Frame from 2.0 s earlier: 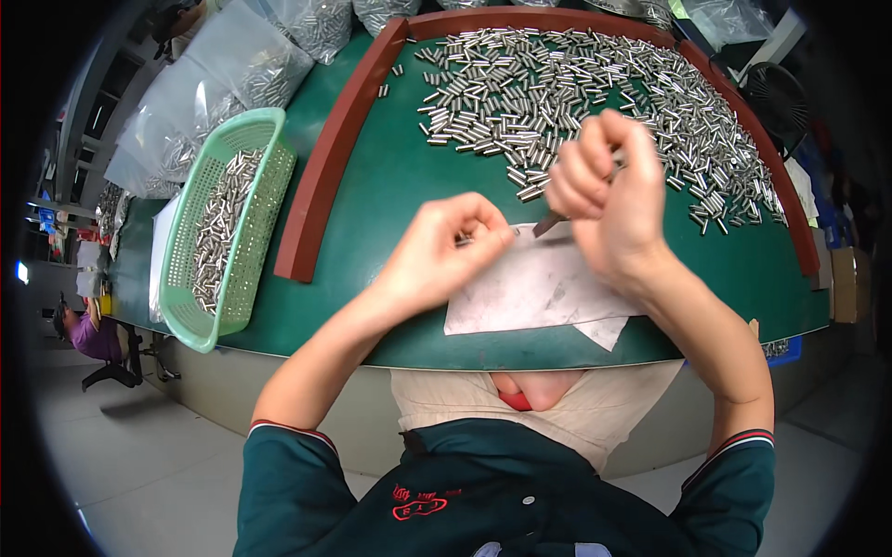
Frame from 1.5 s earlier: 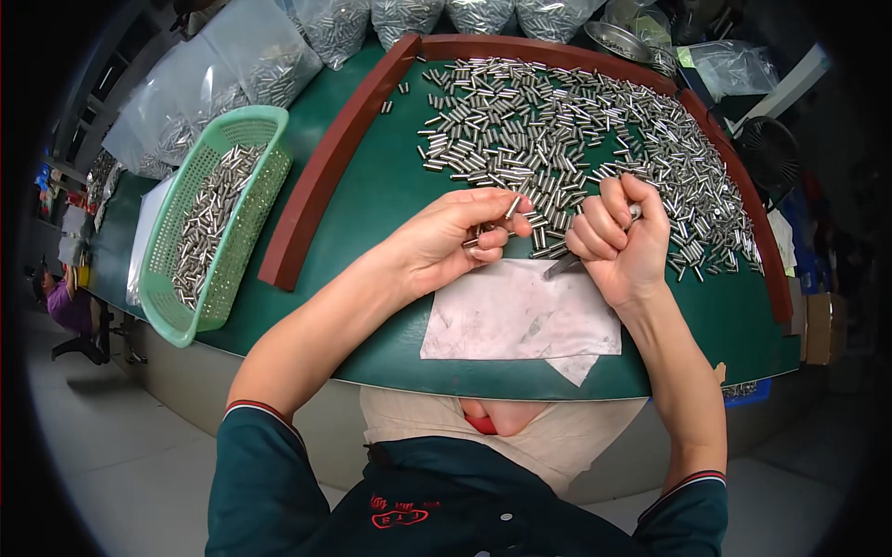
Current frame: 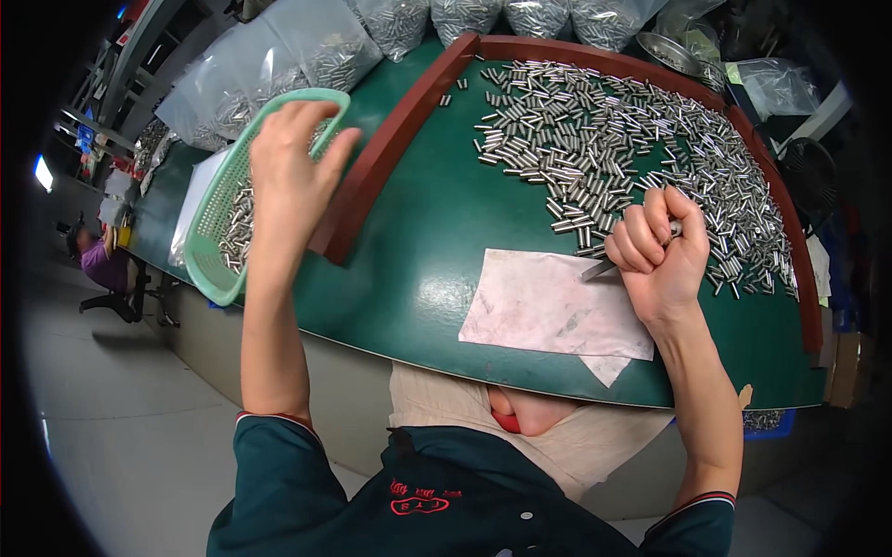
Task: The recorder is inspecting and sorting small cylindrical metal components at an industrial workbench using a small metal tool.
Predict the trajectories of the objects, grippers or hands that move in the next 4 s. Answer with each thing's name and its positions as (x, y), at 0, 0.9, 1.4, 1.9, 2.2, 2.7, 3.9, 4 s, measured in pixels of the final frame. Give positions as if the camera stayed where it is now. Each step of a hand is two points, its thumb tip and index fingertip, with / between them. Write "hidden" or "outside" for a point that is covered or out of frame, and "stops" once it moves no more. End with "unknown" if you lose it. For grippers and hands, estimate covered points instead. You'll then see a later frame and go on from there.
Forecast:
bunch of small steel cylinders: hidden hidden hidden hidden (542, 205) (556, 201) (543, 268) (542, 268)
left hand: (350, 135)/(334, 115) (539, 237)/(539, 231) (525, 222)/(525, 214) (521, 219)/(518, 218) (539, 213)/(537, 204) (546, 209)/(552, 201) (535, 274)/(533, 259) (534, 273)/(533, 258)

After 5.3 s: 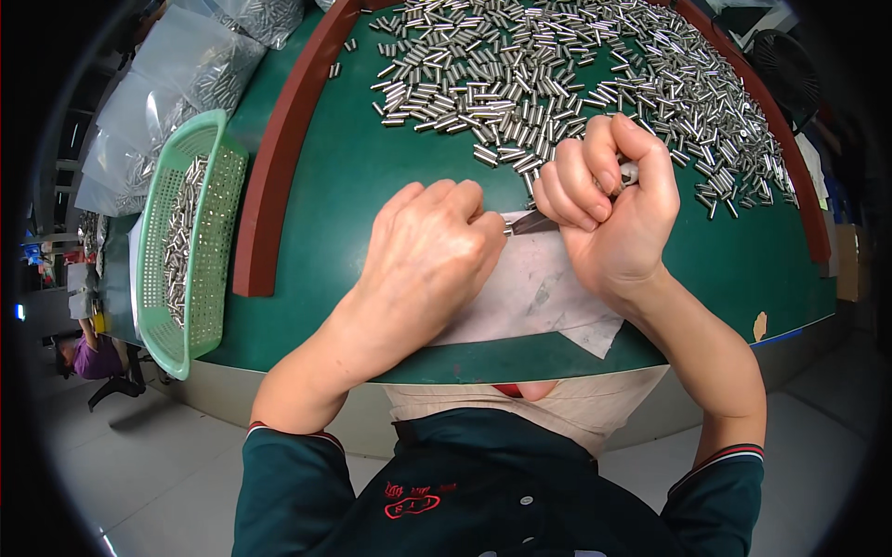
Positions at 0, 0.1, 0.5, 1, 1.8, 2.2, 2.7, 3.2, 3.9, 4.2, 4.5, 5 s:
bunch of small steel cylinders: (507, 230) (508, 229) hidden hidden hidden (459, 151) (441, 150) hidden hidden hidden hidden hidden
left hand: (484, 242)/(479, 234) (483, 242)/(478, 235) (484, 248)/(478, 243) (487, 244)/(478, 239) (489, 227)/(483, 221) (449, 138)/(473, 143) (424, 123)/(460, 146) (495, 165)/(483, 156) (462, 176)/(446, 162) (442, 167)/(421, 163) (447, 163)/(437, 166) (478, 170)/(487, 170)
right hand: (615, 119)/(613, 183) (617, 122)/(615, 183) (618, 122)/(616, 184) (609, 123)/(603, 194) (588, 120)/(587, 192) (596, 117)/(592, 185) unknown

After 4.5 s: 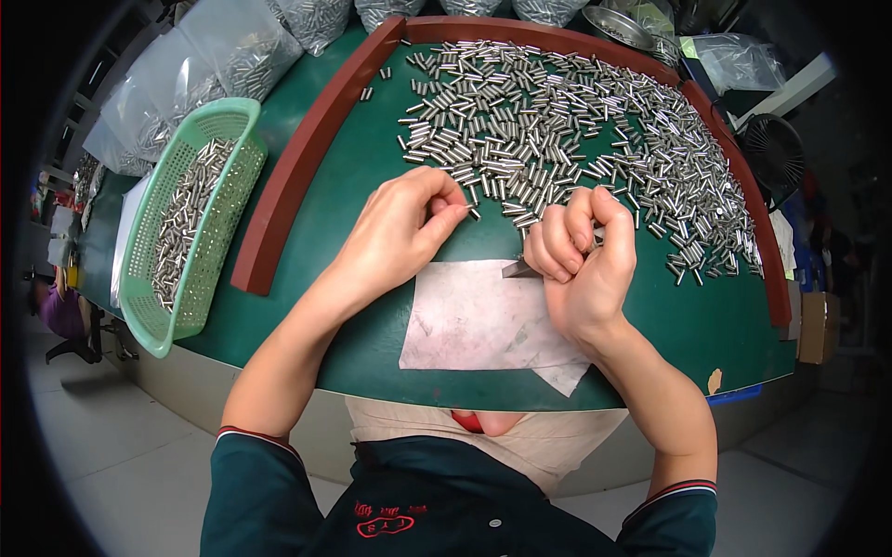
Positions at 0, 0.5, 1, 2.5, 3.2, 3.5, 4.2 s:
left hand: (455, 208)/(445, 209) (484, 220)/(490, 221) (485, 221)/(491, 222) (481, 216)/(475, 210) (501, 219)/(502, 199) (495, 225)/(488, 214) (485, 225)/(473, 216)

